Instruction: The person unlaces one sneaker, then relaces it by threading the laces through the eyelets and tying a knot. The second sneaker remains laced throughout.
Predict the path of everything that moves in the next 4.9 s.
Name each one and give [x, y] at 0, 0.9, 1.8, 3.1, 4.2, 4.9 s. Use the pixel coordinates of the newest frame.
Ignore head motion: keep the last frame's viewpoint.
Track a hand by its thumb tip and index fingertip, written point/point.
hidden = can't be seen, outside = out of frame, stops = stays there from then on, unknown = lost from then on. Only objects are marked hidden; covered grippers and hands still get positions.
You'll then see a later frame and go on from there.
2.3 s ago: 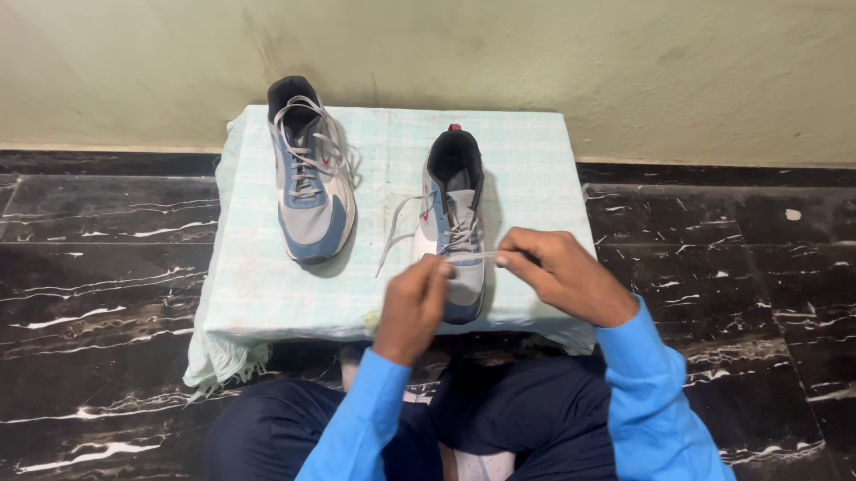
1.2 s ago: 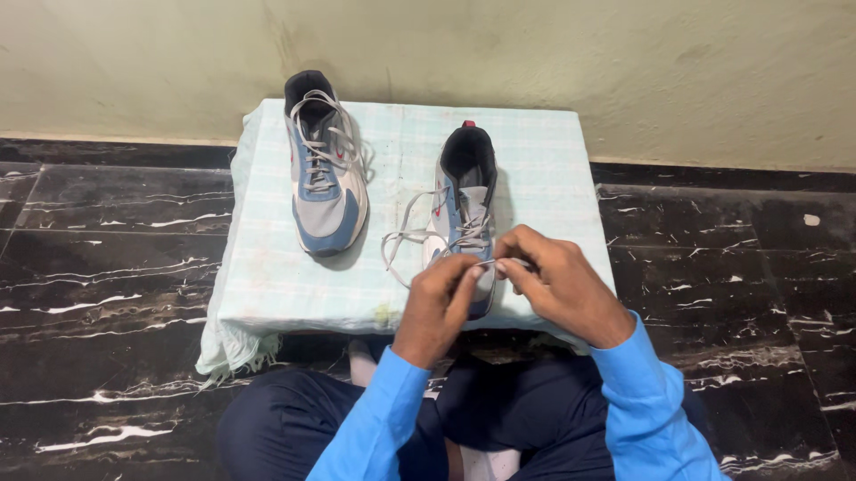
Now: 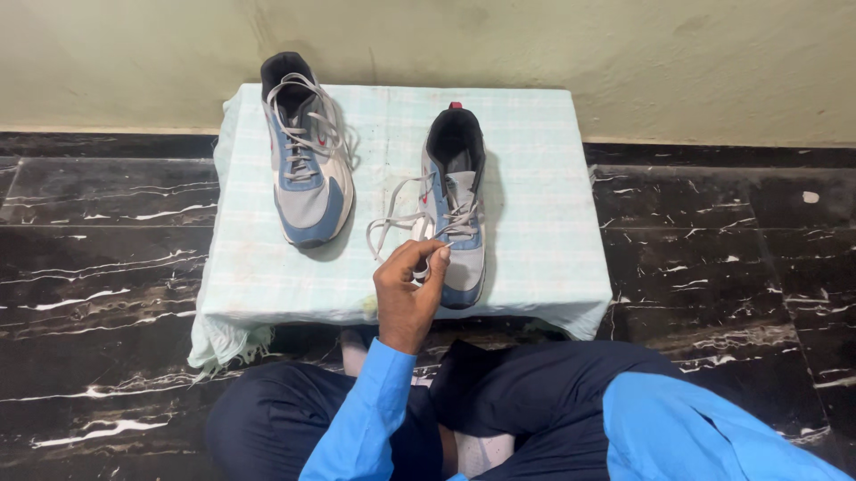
grey shoelace: [428, 232] [421, 233] [437, 224] [447, 210] [465, 203] [469, 210]
left hand: [445, 249]/[442, 247] [405, 239]/[403, 239] [424, 222]/[423, 217] [439, 214]/[434, 212] [456, 237]/[389, 198] [458, 240]/[396, 201]
right hand: [456, 302]/[447, 281] [402, 312]/[393, 291] [480, 201]/[461, 182] [462, 203]/[451, 193] [561, 178]/[559, 167] [539, 188]/[544, 190]

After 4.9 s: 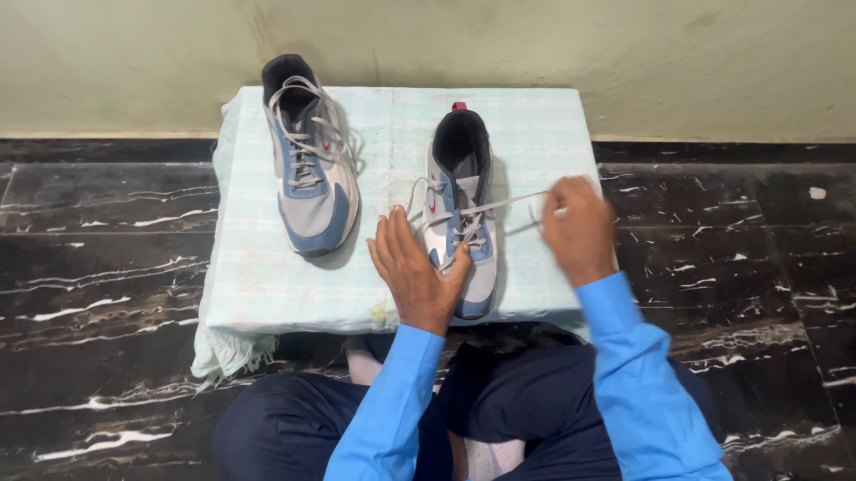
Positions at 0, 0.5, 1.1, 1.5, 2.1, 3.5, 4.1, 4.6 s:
grey shoelace: [473, 216] [473, 218] [475, 218] [484, 210] [471, 213] [466, 222] [436, 208] [441, 197]
left hand: [463, 247]/[398, 208] [463, 249]/[400, 208] [479, 253]/[406, 209] [466, 252]/[409, 210] [456, 253]/[419, 211] [409, 223]/[414, 229] [489, 241]/[485, 209] [468, 217]/[466, 211]
right hand: [547, 194]/[552, 196] [507, 207]/[512, 207] [494, 214]/[502, 213] [548, 188]/[557, 194] [496, 206]/[504, 203] [536, 245]/[535, 243] [500, 239]/[497, 233] [506, 193]/[506, 180]

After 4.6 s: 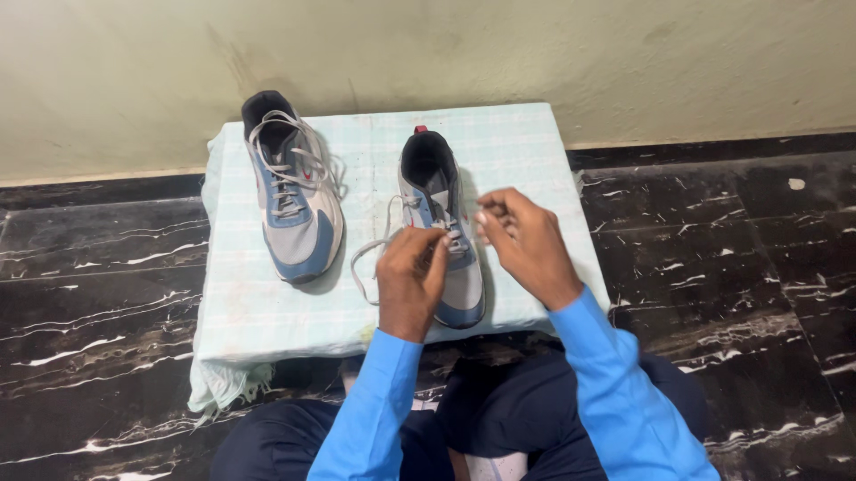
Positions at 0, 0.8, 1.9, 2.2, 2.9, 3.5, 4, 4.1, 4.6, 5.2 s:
grey shoelace: [417, 224] [406, 231] [461, 245] [463, 238] [457, 240] [458, 239] [458, 235] [458, 234] [457, 232] [455, 228]
left hand: [445, 242]/[443, 236] [455, 223]/[449, 223] [459, 219]/[452, 220] [453, 223]/[447, 222] [447, 226]/[441, 231] [448, 225]/[441, 226] [448, 231]/[443, 231] [447, 229]/[442, 231] [450, 219]/[440, 223] [449, 220]/[440, 220]
right hand: [479, 216]/[479, 203] [471, 210]/[464, 202] [470, 212]/[462, 208] [468, 209]/[466, 215] [469, 213]/[465, 219] [463, 210]/[462, 220] [472, 204]/[469, 217] [471, 203]/[468, 216] [470, 204]/[464, 215] [460, 213]/[460, 214]

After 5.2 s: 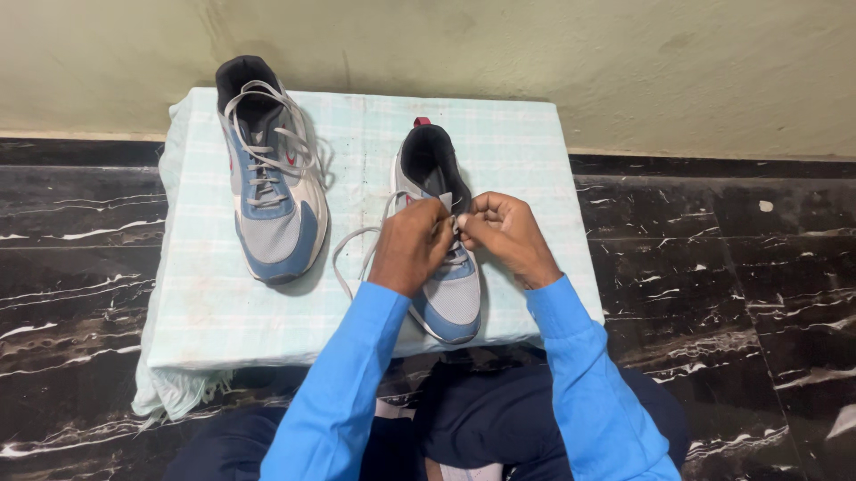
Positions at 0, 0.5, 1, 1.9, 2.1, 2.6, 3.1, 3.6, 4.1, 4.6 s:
grey shoelace: [455, 232] [449, 230] [451, 228] [451, 228] [450, 228] [451, 231] [388, 224] [387, 229] [472, 218] [466, 217]
left hand: [449, 223]/[440, 222] [441, 217]/[433, 217] [442, 221]/[433, 218] [442, 221]/[433, 220] [442, 220]/[434, 219] [452, 224]/[440, 218] [451, 222]/[449, 213] [466, 229]/[450, 221] [466, 243]/[445, 203] [463, 245]/[427, 196]
right hand: [462, 217]/[461, 217] [453, 217]/[467, 225] [460, 207]/[454, 218] [455, 223]/[453, 219] [454, 226]/[452, 221] [459, 228]/[454, 223] [468, 223]/[457, 222] [467, 213]/[462, 217] [555, 218]/[557, 211] [528, 218]/[525, 214]

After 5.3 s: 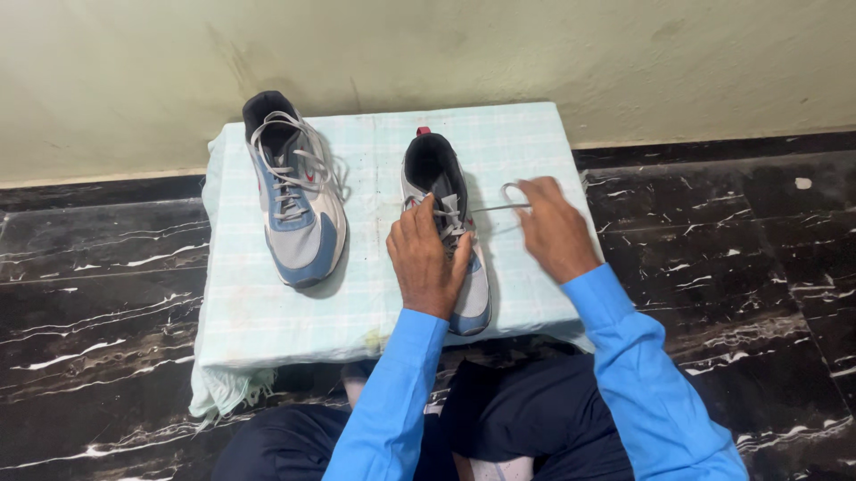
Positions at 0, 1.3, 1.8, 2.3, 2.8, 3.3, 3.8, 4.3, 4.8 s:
grey shoelace: [473, 214] [475, 211] [457, 237] [445, 248] [443, 244] [428, 235] [435, 235] [439, 229] [439, 225]
left hand: [467, 236]/[427, 195] [471, 245]/[445, 200] [404, 243]/[416, 239] [473, 271]/[478, 254] [381, 254]/[386, 254] [450, 256]/[442, 226] [413, 236]/[411, 229] [426, 223]/[424, 223] [427, 219]/[425, 220]
right hand: [519, 208]/[518, 190] [520, 215]/[517, 197] [617, 216]/[616, 207] [486, 263]/[486, 255] [511, 251]/[502, 244] [452, 241]/[447, 235] [464, 216]/[443, 199] [464, 220]/[443, 196] [448, 215]/[437, 203]

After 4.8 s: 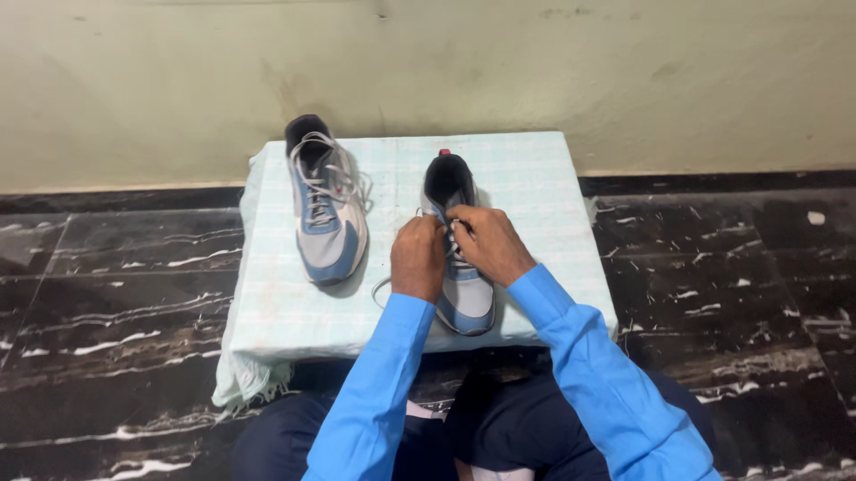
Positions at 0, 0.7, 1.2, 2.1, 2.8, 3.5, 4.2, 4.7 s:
grey shoelace: [451, 234] [443, 239] [452, 229] [468, 226] [474, 224] [482, 217] [494, 234] [474, 241]
left hand: [440, 228]/[439, 229] [453, 242]/[433, 224] [453, 251]/[425, 219] [457, 255]/[431, 224] [460, 255]/[432, 220] [473, 267]/[436, 231] [499, 275]/[478, 216] [414, 240]/[427, 258]
right hand: [458, 225]/[450, 215] [450, 224]/[448, 221] [488, 204]/[486, 199] [527, 210]/[530, 207] [530, 203]/[528, 202] [547, 186]/[540, 185] [520, 244]/[515, 240] [572, 251]/[558, 256]

